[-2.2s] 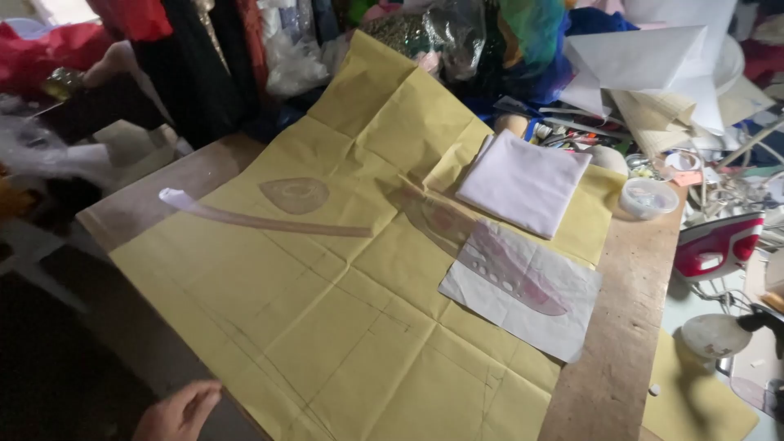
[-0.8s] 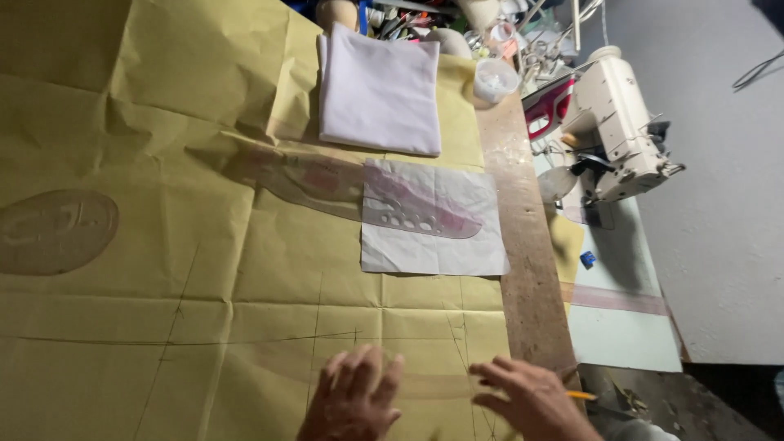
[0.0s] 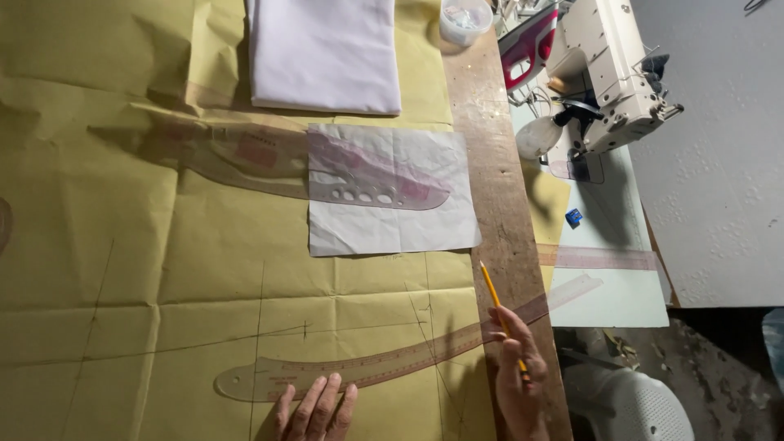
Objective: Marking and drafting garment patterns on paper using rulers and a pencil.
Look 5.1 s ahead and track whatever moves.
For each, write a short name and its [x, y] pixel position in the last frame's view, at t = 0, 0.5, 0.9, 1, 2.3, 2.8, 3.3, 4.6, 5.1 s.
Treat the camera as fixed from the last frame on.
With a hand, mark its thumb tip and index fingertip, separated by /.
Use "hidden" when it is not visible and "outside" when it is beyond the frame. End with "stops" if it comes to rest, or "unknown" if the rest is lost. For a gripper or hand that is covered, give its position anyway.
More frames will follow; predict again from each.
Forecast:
long translucent pink hip curve ruler: [423, 355] [415, 354] [416, 354] [417, 354] [262, 345] stops
yellow pencil: [503, 318] [503, 320] [515, 336] [514, 340] hidden hidden outside hidden hidden
narrow dark measuring strip: hidden hidden hidden hidden outside outside outside [434, 418] [434, 418]
left hand: [346, 401]/[352, 387] outside/[349, 385] outside/[348, 381] outside/[348, 383] outside [406, 421]/[387, 425] [408, 383]/[401, 366] [428, 409]/[424, 339] [428, 409]/[424, 340]

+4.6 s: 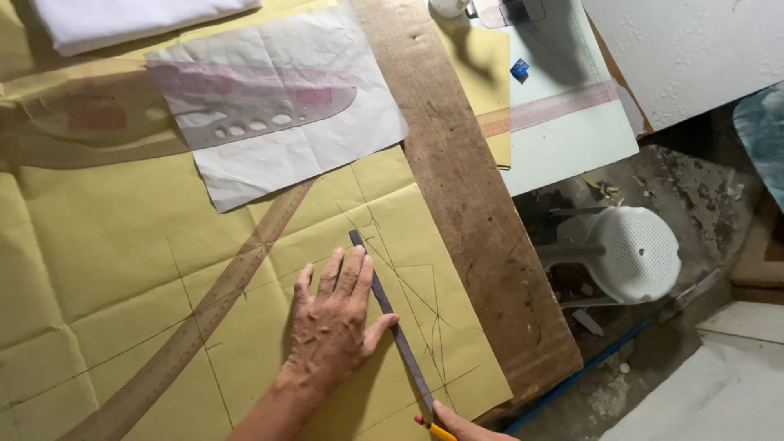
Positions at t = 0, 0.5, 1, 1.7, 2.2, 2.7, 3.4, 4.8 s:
long translucent pink hip curve ruler: [202, 321] [202, 321] [202, 321] [202, 321] [202, 321] [202, 321] [343, 260] [328, 261]
yellow pencil: hidden hidden [449, 418] [417, 218] [415, 217] [448, 274] [398, 265] [399, 257]
left hand: [396, 320]/[368, 257] [395, 320]/[368, 257] [395, 325]/[366, 260] [381, 330]/[367, 263] [387, 327]/[365, 267] [361, 354]/[313, 296] [348, 349]/[291, 296] [335, 330]/[279, 285]

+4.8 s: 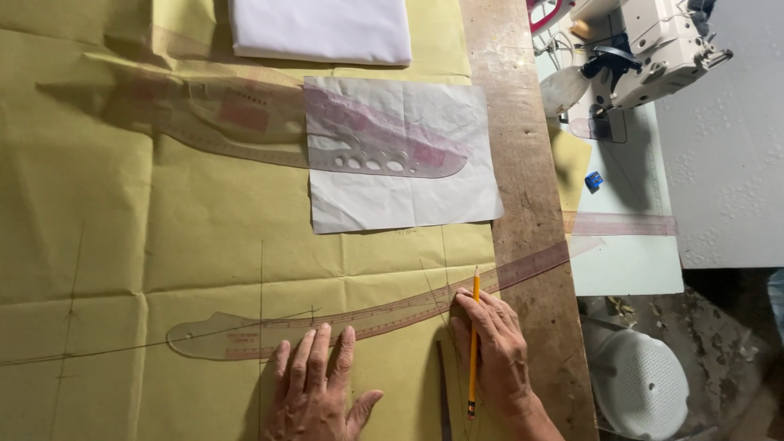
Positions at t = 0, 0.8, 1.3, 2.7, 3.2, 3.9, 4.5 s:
long translucent pink hip curve ruler: [392, 316] [401, 316] [407, 315] [386, 318] [404, 314] [408, 309] [380, 322]
yellow pencil: [474, 342] [470, 348] [468, 350] [466, 351] [511, 343] [373, 300] [477, 282]
right hand: [456, 318]/[459, 297] [453, 319]/[455, 303] [451, 323]/[453, 306] [446, 321]/[447, 303] [491, 318]/[476, 286] [342, 304]/[341, 320] [445, 285]/[444, 296]

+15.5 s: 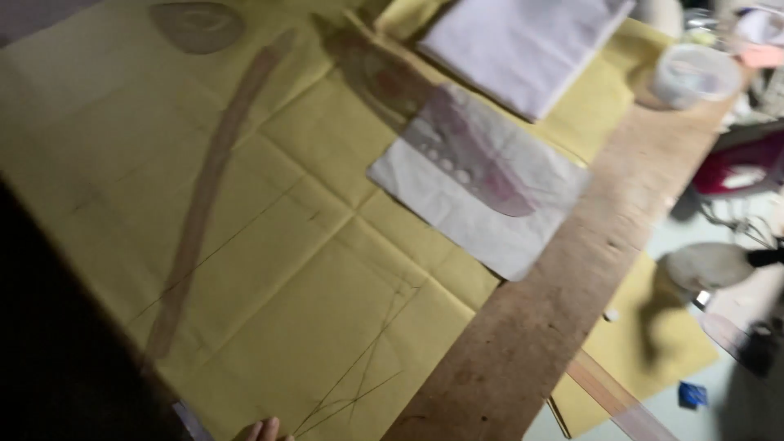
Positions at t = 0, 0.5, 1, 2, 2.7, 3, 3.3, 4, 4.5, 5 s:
yellow pencil: hidden hidden hidden [546, 410] [543, 426] [536, 406] [553, 431] [576, 396] [467, 384] [419, 374]
small clear French curve with holes: hidden hidden [454, 357] [339, 438] [341, 433] [339, 432] [344, 433] [336, 437] [338, 436] [343, 436]

